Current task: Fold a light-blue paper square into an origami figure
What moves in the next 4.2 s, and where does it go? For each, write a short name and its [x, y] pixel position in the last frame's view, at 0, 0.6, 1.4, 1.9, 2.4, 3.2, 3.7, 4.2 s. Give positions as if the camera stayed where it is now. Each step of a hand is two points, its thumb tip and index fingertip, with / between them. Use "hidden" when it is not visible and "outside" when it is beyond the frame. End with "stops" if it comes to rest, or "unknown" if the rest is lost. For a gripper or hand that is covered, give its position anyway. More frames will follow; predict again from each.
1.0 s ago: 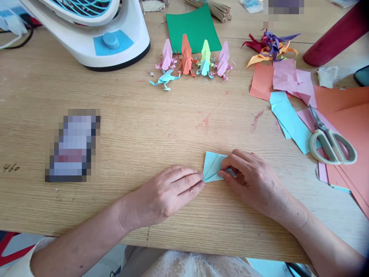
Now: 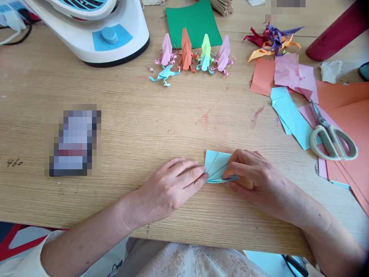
left hand: [196, 186]/[210, 177] [196, 175]/[208, 177] [197, 176]/[210, 177] [204, 174]/[206, 177] [205, 175]/[207, 177] [206, 177]/[207, 176] [209, 181]/[215, 182] [203, 194]/[213, 186]
right hand: [230, 178]/[226, 181] [226, 183]/[224, 182] [223, 185]/[221, 184] [222, 182]/[219, 184] [220, 179]/[219, 183] [223, 178]/[220, 180] [239, 184]/[232, 187] [246, 198]/[223, 188]

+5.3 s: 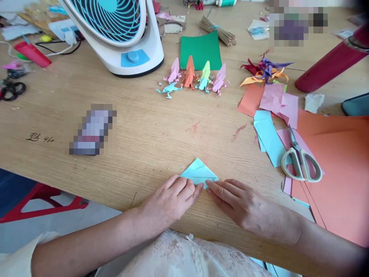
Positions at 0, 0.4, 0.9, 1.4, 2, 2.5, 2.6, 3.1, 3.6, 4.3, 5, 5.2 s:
light-blue folded paper: [199, 172] [199, 173] [200, 174] [201, 173] [192, 179] [196, 178] [196, 179] [193, 184] [192, 185] [192, 179] stops
left hand: [186, 196]/[201, 185] [187, 199]/[195, 184] [175, 194]/[182, 179] [178, 188]/[184, 173] [185, 193]/[193, 183] [183, 187]/[195, 181] [182, 187]/[196, 181] [183, 190]/[191, 185] [179, 189]/[182, 190] [185, 168]/[186, 171] [180, 168]/[186, 170] [177, 168]/[182, 170]
right hand: [222, 202]/[210, 196] [224, 206]/[210, 196] [226, 203]/[210, 194] [222, 202]/[206, 193] [204, 205]/[192, 199] [202, 173]/[208, 173] [203, 173]/[207, 171] [199, 176]/[202, 177] [196, 180]/[198, 180] [199, 173]/[199, 173] [201, 175]/[197, 172] [202, 175]/[196, 173]

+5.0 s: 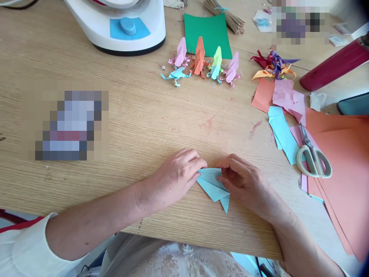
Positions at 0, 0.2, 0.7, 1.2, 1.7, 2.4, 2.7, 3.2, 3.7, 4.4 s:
light-blue folded paper: [214, 185] [214, 186] [213, 187] [211, 188] [210, 191] [210, 193] [210, 194] [211, 193] [215, 194] [224, 198]
left hand: [198, 170]/[205, 172] [195, 170]/[200, 173] [189, 172]/[192, 177] [189, 171]/[194, 176] [191, 171]/[193, 177] [191, 174]/[195, 177] [190, 178]/[188, 181] [189, 182]/[196, 175] [199, 187]/[209, 177] [210, 196]/[222, 179]
right hand: [222, 177]/[219, 175] [223, 178]/[218, 175] [223, 177]/[213, 174] [213, 176]/[206, 173] [214, 178]/[199, 173] [213, 184]/[196, 175] [213, 183]/[196, 175] [214, 182]/[201, 177] [221, 181]/[214, 182] [228, 181]/[222, 180]

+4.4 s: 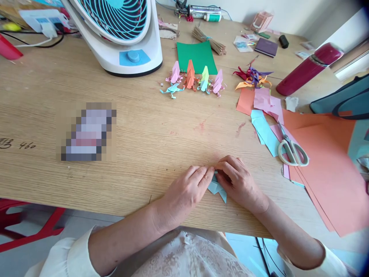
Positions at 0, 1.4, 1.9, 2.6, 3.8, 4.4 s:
left hand: [204, 184]/[214, 170] [194, 178]/[213, 171] [198, 180]/[214, 177] [207, 183]/[217, 176] [205, 184]/[212, 174] [201, 183]/[208, 174]
right hand: [219, 172]/[214, 172] [228, 183]/[216, 176] [228, 183]/[217, 178] [229, 184]/[218, 180] stops

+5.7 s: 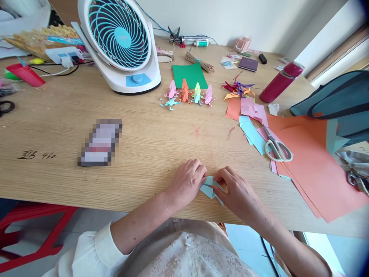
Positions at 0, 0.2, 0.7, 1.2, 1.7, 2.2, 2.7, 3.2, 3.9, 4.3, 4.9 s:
light-blue folded paper: [210, 188] [211, 191] [211, 193] [198, 154] [198, 155] [202, 151] [209, 144] [203, 152] [196, 139] stops
left hand: [204, 178]/[204, 179] [207, 181]/[204, 179] [207, 180]/[204, 183] [197, 148]/[191, 156] [192, 153]/[187, 157] [192, 155]/[187, 159] [190, 157]/[188, 162] [199, 162]/[194, 161] [197, 151]/[195, 154] [199, 155]/[194, 160] [195, 153]/[186, 163]
right hand: [216, 184]/[216, 183] [214, 184]/[214, 182] [214, 185]/[211, 180] [195, 145]/[197, 151] [194, 143]/[197, 150] [199, 137]/[202, 145] [208, 131]/[210, 138] [199, 141]/[203, 148] [196, 142]/[194, 152] [193, 142]/[197, 155] [194, 142]/[196, 152]

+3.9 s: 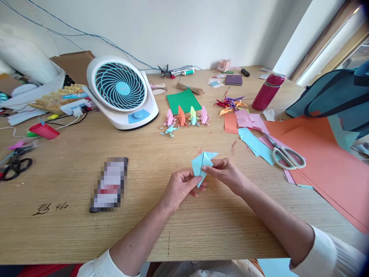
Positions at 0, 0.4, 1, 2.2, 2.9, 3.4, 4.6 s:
light-blue folded paper: [202, 165] [204, 165] [204, 165] [189, 159] [188, 163] [190, 162] [192, 170]
left hand: [206, 177]/[204, 179] [208, 180]/[204, 185] [204, 179]/[197, 191] [198, 171]/[193, 176] [195, 168]/[188, 178] [185, 162]/[187, 178] [200, 175]/[195, 178]
right hand: [202, 170]/[203, 178] [199, 170]/[206, 180] [200, 169]/[204, 177] [194, 180]/[198, 185] [192, 181]/[202, 188] [192, 180]/[202, 188] [199, 169]/[203, 176]

